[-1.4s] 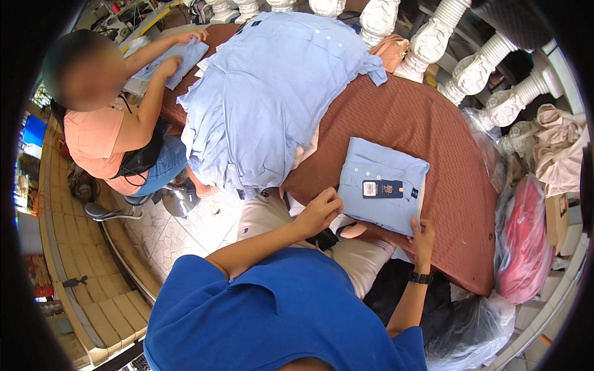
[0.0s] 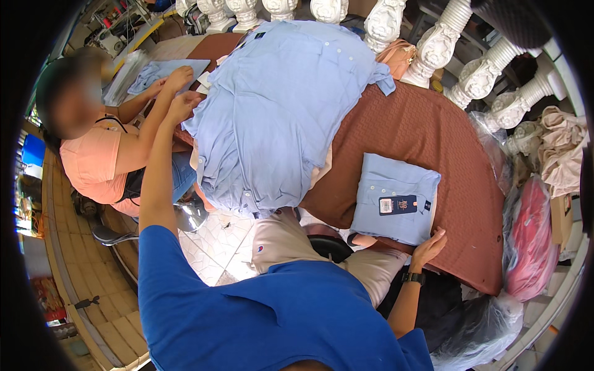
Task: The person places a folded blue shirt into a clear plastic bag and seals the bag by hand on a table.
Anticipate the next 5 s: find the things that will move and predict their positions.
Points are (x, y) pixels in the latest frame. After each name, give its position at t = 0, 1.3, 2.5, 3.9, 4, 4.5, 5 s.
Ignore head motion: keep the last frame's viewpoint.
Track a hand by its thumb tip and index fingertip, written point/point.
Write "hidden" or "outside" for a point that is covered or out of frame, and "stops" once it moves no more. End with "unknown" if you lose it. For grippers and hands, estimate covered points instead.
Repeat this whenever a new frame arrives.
clear plastic bag: (493, 153) (493, 153) (493, 153) (475, 143) (461, 139) (416, 127) (406, 126)
left hand: (200, 100)/(199, 96) (178, 86)/(184, 81) (158, 73)/(158, 69) (332, 185)/(330, 179) (333, 185)/(331, 179) (358, 155)/(356, 141) (371, 147)/(364, 134)
right hand: (442, 230)/(438, 229) (445, 234)/(443, 239) (441, 232)/(438, 235) (474, 147)/(473, 145) (462, 148)/(465, 146) (435, 150)/(436, 140) (425, 147)/(426, 139)

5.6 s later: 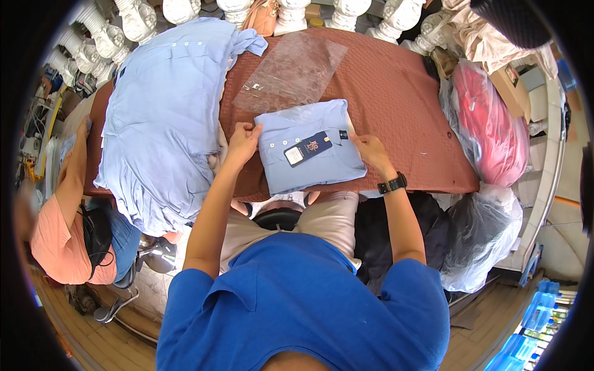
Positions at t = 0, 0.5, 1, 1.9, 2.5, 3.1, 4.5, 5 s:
folded light blue shirt with tag: (309, 146) (308, 145) (308, 151) (306, 154) (306, 154) (306, 154) (295, 145) (292, 143)
clear plastic bag: (291, 73) (291, 73) (291, 73) (288, 68) (262, 44) (255, 68) (320, 77) (320, 76)
left hand: (261, 124)/(251, 127) (273, 165)/(265, 162) (260, 179)/(251, 166) (257, 71)/(243, 66) (252, 23)/(283, 9) (213, 88)/(212, 70) (297, 179)/(296, 177) (309, 173)/(299, 165)
right hand: (350, 134)/(357, 149) (340, 134)/(338, 139) (340, 155)/(338, 155) (321, 101)/(332, 86) outside (291, 43)/(290, 39) (380, 68)/(381, 72) (379, 64)/(381, 69)

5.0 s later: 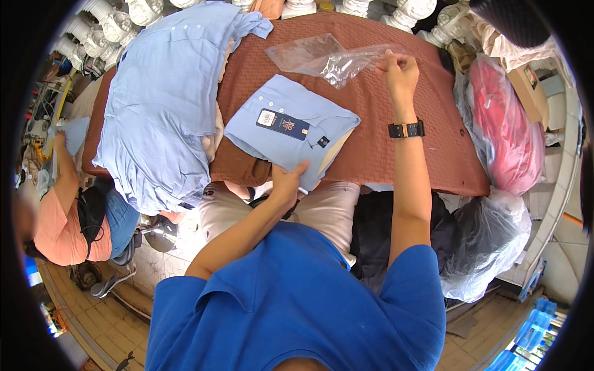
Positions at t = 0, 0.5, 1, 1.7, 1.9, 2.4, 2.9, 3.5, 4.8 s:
clear plastic bag: (327, 60) (320, 42) (295, 45) outside (306, 24) (306, 46) (306, 49) (302, 49) (310, 60)
left hand: (309, 160)/(299, 151) (267, 160)/(265, 140) (283, 64)/(242, 41) outside (272, 38)/(276, 32) (277, 68)/(275, 66) (277, 76)/(293, 71) (269, 68)/(287, 61) (271, 106)/(297, 96)
right hand: (389, 50)/(391, 56) (372, 29)/(378, 35) (343, 29)/(351, 33) outside (346, 45)/(352, 49) (340, 81)/(344, 81) (326, 112)/(348, 119) (316, 114)/(320, 119) (325, 121)/(330, 110)

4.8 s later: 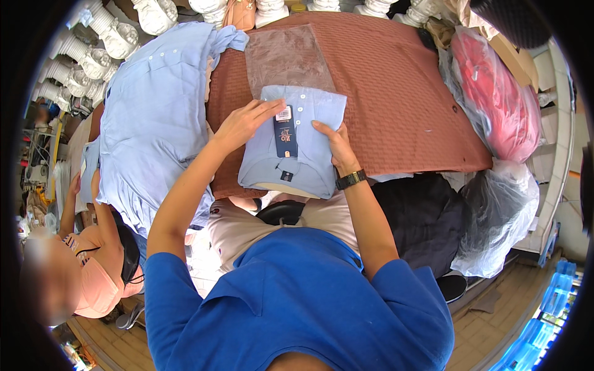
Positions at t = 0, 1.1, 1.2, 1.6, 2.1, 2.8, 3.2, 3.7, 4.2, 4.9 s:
clear plastic bag: (289, 65) (290, 66) (291, 66) (293, 68) (293, 67) (289, 67) (290, 63) (292, 74) (292, 79) (290, 80)
left hand: (260, 117)/(283, 103) (304, 115)/(333, 100) (303, 118)/(333, 103) (292, 126)/(322, 115) (309, 117)/(325, 103) (315, 107)/(320, 100) (305, 83)/(306, 82) (306, 129)/(307, 121) (247, 123)/(242, 125) (250, 150)/(244, 151)
right hand: (315, 122)/(318, 111) (319, 112)/(324, 96) (320, 112)/(324, 97) (321, 115)/(320, 101) (317, 126)/(319, 109) (312, 124)/(324, 96) (313, 125)/(319, 95) (322, 116)/(329, 103) (335, 114)/(338, 115) (336, 123)/(337, 129)

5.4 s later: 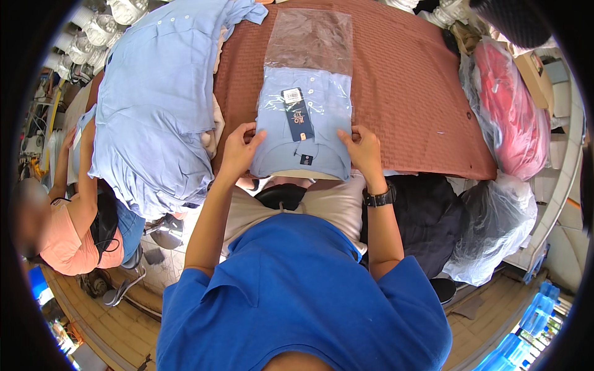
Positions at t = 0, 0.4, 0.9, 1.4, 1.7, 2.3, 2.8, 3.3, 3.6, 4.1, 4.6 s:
folded light blue shirt with tag: (304, 122) (304, 122) (305, 121) (306, 121) (308, 118) (321, 118) (318, 119) (318, 117) stops
left hand: (265, 132)/(261, 126) (270, 119)/(263, 110) (280, 140)/(267, 132) (277, 138)/(269, 136) (271, 134)/(281, 139) (311, 151)/(310, 147) (289, 135)/(279, 124) (274, 114)/(269, 102) (273, 106)/(263, 86) (272, 93)/(274, 89) (265, 116)/(268, 108)
right hand: (341, 132)/(348, 131) (337, 131)/(344, 126) (334, 144)/(344, 152) (334, 140)/(329, 142) (355, 138)/(336, 138) (351, 134)/(330, 129) (331, 144)/(326, 136) unknown

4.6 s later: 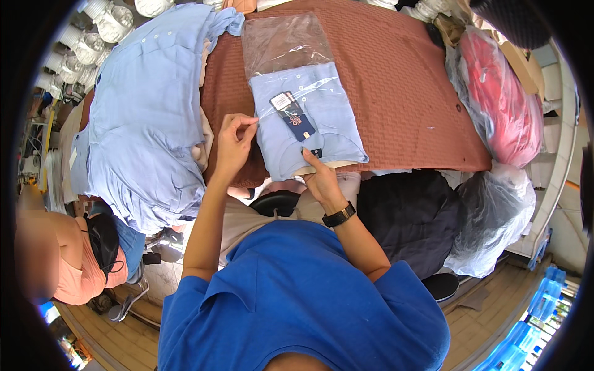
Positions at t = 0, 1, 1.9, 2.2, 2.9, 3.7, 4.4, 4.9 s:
folded light blue shirt with tag: (304, 119) (309, 117) (273, 120) stops
clear plastic bag: (289, 60) (294, 54) (266, 49) (266, 49) (266, 47) (268, 50) (270, 49) (271, 54)
left hand: (252, 126)/(254, 118) (323, 109)/(321, 88) (266, 181)/(287, 182) (240, 97)/(233, 100) (263, 87)/(250, 80) (251, 93)/(256, 86) (251, 92)/(255, 84) (268, 99)/(248, 93)
right hand: (306, 150)/(302, 143) (318, 146)/(316, 135) (271, 178)/(255, 155) (287, 101)/(280, 90) (280, 82)/(278, 78) (306, 83)/(306, 78) (302, 84)/(299, 79) (310, 99)/(324, 93)

